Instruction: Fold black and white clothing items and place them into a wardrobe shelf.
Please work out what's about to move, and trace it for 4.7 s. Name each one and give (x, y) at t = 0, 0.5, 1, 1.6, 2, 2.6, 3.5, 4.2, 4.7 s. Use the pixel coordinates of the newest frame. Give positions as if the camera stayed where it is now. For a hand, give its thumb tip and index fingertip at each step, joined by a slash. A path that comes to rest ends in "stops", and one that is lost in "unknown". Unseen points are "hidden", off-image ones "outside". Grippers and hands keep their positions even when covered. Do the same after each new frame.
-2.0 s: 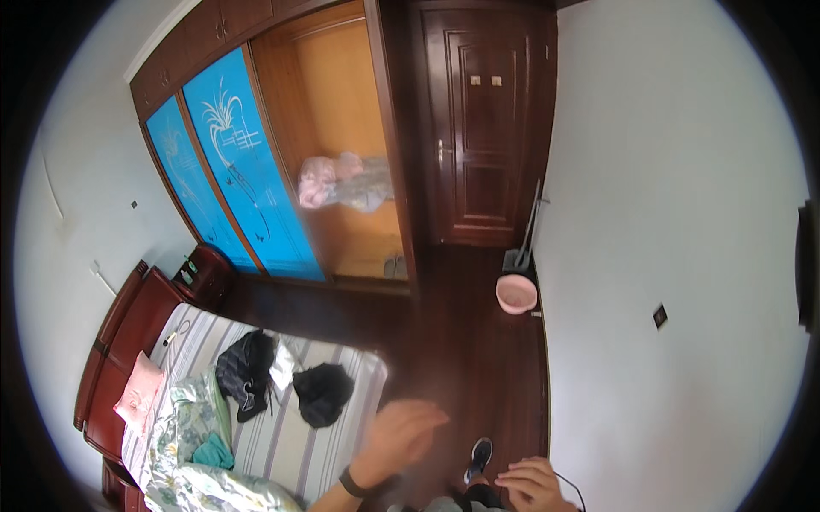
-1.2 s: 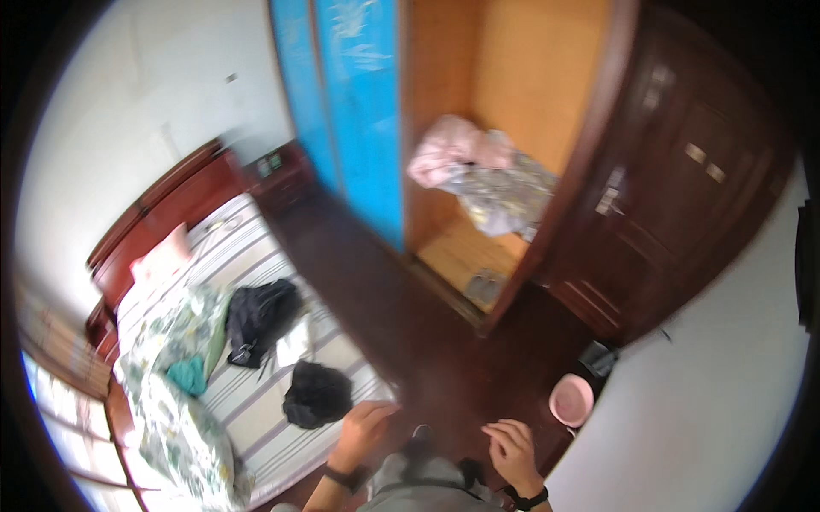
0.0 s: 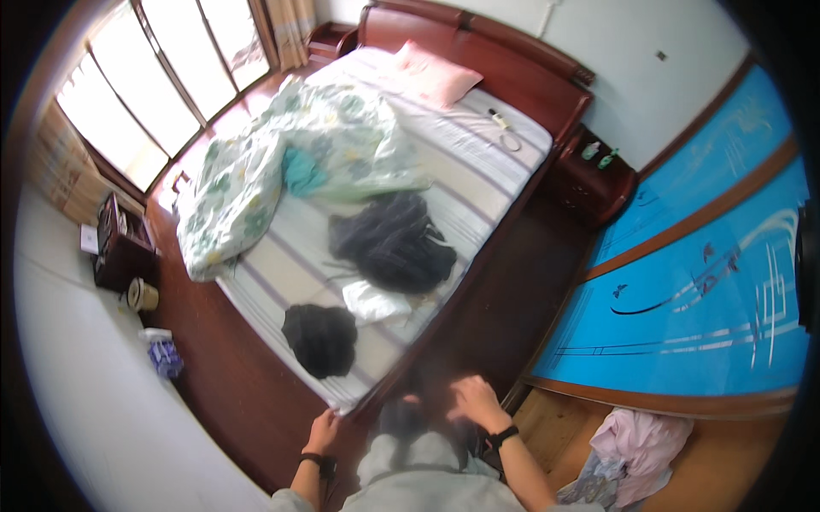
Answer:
dark striped shorts with white trim: (391, 236) (391, 236) (391, 236) (390, 231) (390, 223) (393, 225) (422, 210) (430, 216) (418, 247)
left hand: (339, 414)/(339, 405) (410, 440)/(408, 436) (519, 409)/(514, 407) (549, 390)/(543, 391) (535, 366)/(527, 368) (517, 353)/(508, 354) (428, 256)/(416, 256) (383, 426)/(369, 415) (300, 511)/(292, 505)
right hand: (459, 395)/(455, 386) (460, 291)/(452, 291) (434, 263)/(426, 243) (420, 267)/(424, 264) (417, 236)/(420, 238) (417, 209)/(420, 211) (445, 122)/(438, 131) (439, 164)/(440, 154) (318, 314)/(311, 302)

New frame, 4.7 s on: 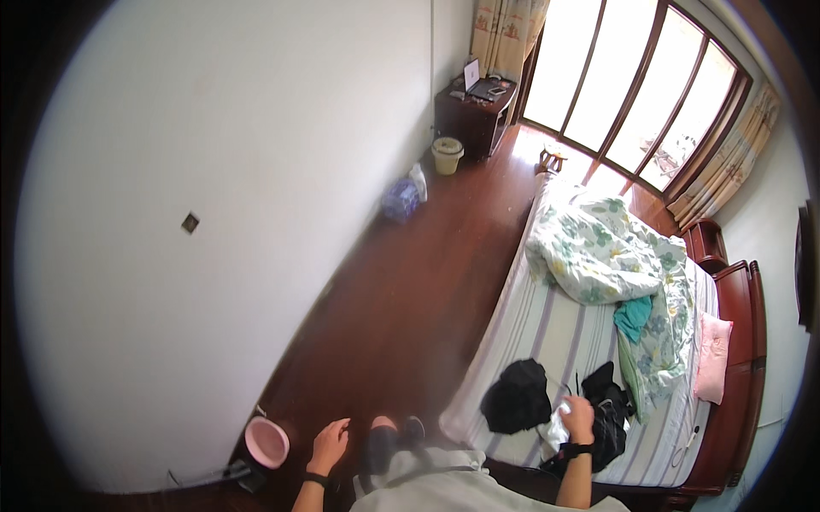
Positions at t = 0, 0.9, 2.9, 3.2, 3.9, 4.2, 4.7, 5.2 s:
left hand: (346, 437)/(348, 426) (380, 202)/(380, 197) (468, 138)/(466, 143) (473, 139)/(471, 144) (519, 217)/(516, 224) (502, 235)/(499, 240) (498, 279)/(498, 288) (464, 392)/(467, 403)
right hand: (566, 409)/(571, 397) (465, 186)/(463, 180) (493, 105)/(488, 110) (500, 105)/(496, 110) (441, 131)/(435, 133) (415, 165)/(405, 167) (343, 263)/(336, 274) (313, 416)/(312, 435)

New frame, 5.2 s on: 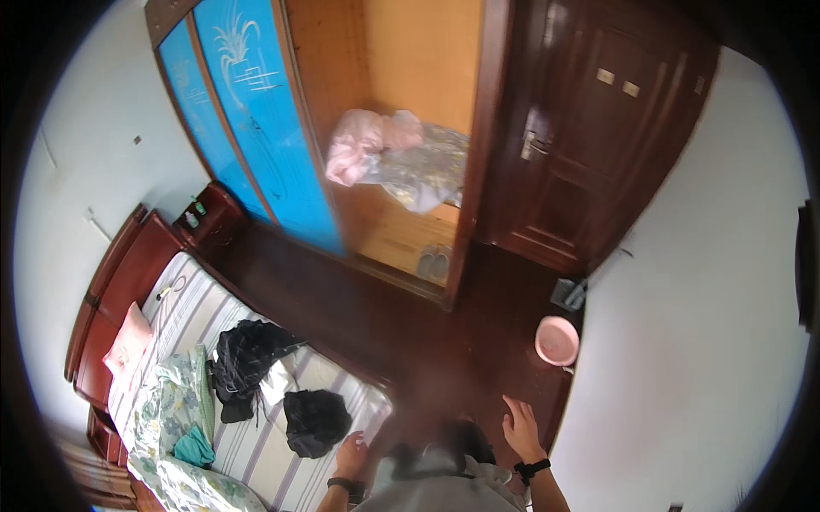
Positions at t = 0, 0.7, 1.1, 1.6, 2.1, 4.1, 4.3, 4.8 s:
dark striped shorts with white trim: (252, 352) (252, 352) (252, 352) (252, 352) (250, 361) (157, 230) (159, 258) (181, 260)
left hand: (363, 441)/(361, 430) (380, 419)/(370, 420) (345, 371)/(338, 372) (355, 332)/(355, 345) (326, 259)/(327, 279) (103, 200)/(105, 219) (104, 193)/(104, 210) (143, 186)/(129, 201)
right hand: (508, 413)/(507, 395) (346, 142)/(322, 129) (260, 116)/(247, 114) (239, 309)/(231, 315) (249, 345)/(251, 350) (224, 257)/(212, 268) (227, 262)/(209, 273) (204, 269)/(196, 290)

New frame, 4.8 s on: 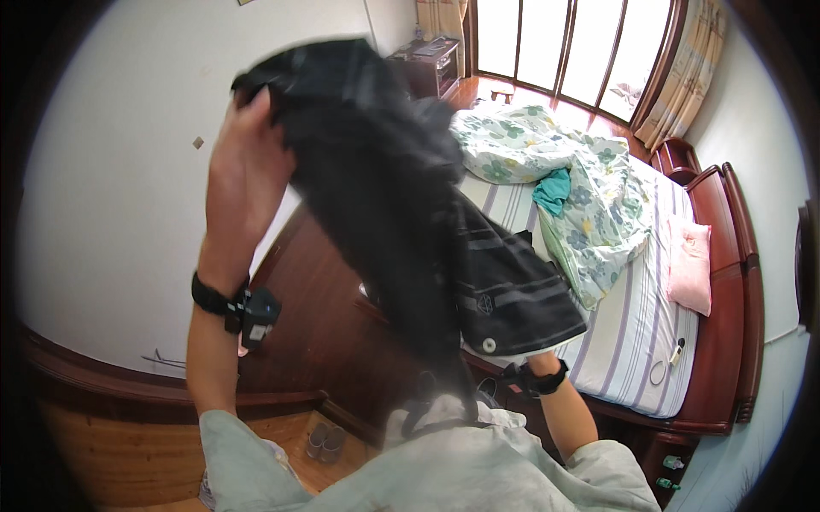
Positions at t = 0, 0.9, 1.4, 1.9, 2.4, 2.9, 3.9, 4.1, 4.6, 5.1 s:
dark striped shorts with white trim: (404, 211) (464, 292) (476, 275) (445, 298) (428, 288) (398, 281) (464, 307) (465, 310) (465, 306) (458, 310)
left hand: (268, 98)/(291, 76) (397, 277)/(417, 258) (440, 248)/(461, 223) (416, 239)/(416, 250) (365, 245)/(363, 235) (304, 250)/(300, 250) (394, 316)/(393, 288) (387, 309)/(390, 284) (383, 293)/(379, 282) (400, 300)/(402, 294)
right hand: (495, 311)/(498, 276) (524, 287)/(507, 258) (520, 267)/(508, 261) (510, 286)/(497, 272) (521, 264)/(520, 260) (508, 286)/(512, 271) (529, 327)/(520, 279) (541, 326)/(523, 288) (551, 308)/(538, 294) (533, 298)/(525, 274)

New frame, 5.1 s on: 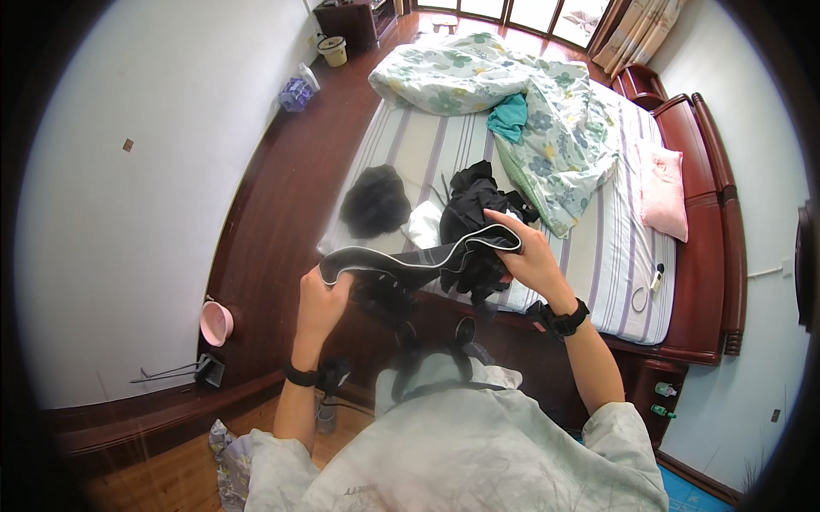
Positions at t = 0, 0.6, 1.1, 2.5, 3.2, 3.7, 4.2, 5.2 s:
dark striped shorts with white trim: (416, 266) (425, 271) (422, 266) (391, 272) (394, 322) (437, 391) (456, 370) (407, 318)
left hand: (348, 268)/(350, 260) (386, 291)/(371, 244) (376, 256)/(367, 247) (403, 281)/(363, 236) (337, 215)/(331, 201) (425, 332)/(415, 308) (429, 384)/(439, 371) (390, 343)/(383, 279)
right hand: (500, 242)/(487, 216) (477, 272)/(470, 250) (476, 248)/(481, 241) (449, 322)/(442, 243) (476, 442)/(444, 432) (479, 456)/(464, 452) (494, 397)/(469, 376) (446, 311)/(419, 271)

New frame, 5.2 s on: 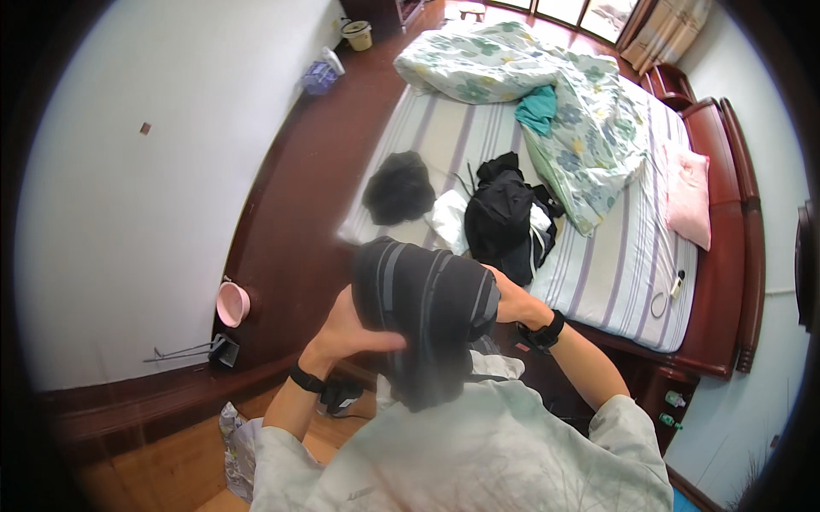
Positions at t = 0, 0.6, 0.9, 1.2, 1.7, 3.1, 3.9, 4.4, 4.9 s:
dark striped shorts with white trim: (423, 314) (334, 283) (335, 272) (293, 308) (246, 483) (253, 492) hidden hidden hidden
left hand: (404, 339)/(398, 272) (303, 315)/(304, 295) (346, 333)/(298, 297) (324, 330)/(275, 322) (267, 490)/(247, 495) (269, 483)/(260, 496) (331, 391)/(326, 384) (347, 420)/(349, 414) (348, 396)/(351, 392)
right hand: (463, 308)/(436, 265) (378, 274)/(370, 279) (379, 271)/(367, 275) (332, 298)/(330, 313) (290, 322)/(295, 328) (323, 348)/(329, 343) (482, 283)/(477, 273) (482, 254)/(495, 253) (476, 234)/(487, 239)

